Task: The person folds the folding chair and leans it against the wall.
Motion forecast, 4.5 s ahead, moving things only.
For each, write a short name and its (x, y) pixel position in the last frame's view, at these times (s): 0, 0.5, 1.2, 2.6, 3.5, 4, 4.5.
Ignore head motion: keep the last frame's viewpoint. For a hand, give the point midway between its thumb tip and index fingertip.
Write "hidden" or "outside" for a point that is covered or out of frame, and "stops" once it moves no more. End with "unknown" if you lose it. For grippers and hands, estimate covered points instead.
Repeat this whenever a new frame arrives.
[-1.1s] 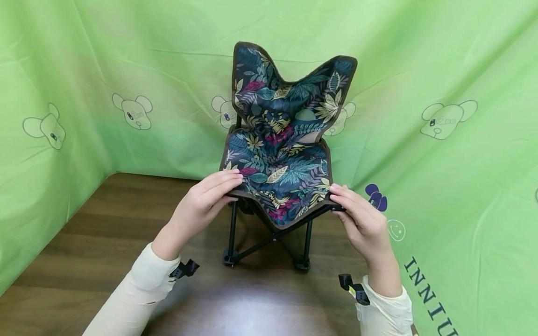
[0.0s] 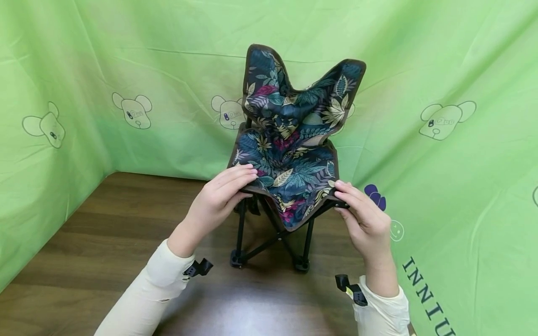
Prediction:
leaf-patterned folding chair: (286, 159) (281, 157) (277, 155) (272, 147) (272, 142) (264, 139) (261, 136)
left hand: (267, 186) (265, 181) (263, 177) (265, 163) (270, 156) (265, 151) (263, 150)
right hand: (350, 199) (343, 196) (335, 193) (319, 177) (314, 169) (301, 163) (295, 160)

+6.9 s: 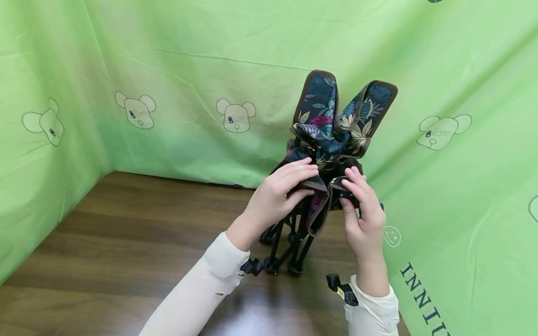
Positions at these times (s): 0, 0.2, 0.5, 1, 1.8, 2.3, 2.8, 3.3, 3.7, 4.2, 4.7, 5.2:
left hand: (330, 182) (330, 182) (324, 183) (301, 187) (287, 215) (290, 228) stops
right hand: (357, 188) (360, 188) (365, 189) (381, 197) (375, 215) (352, 225) (337, 235) (329, 236) (328, 235) stops

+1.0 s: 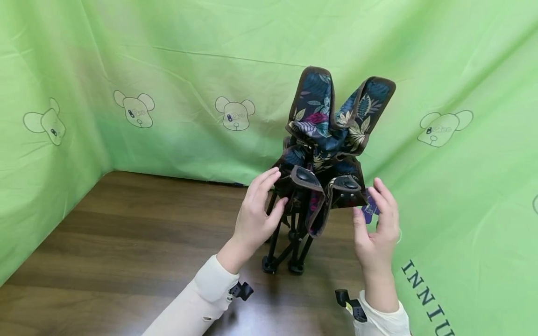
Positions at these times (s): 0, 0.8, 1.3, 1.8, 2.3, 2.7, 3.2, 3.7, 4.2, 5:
left hand: (297, 186) (285, 214) (288, 227) (291, 230) stops
right hand: (378, 197) (374, 214) (352, 225) (337, 235) (328, 236) (327, 234) (327, 234) stops

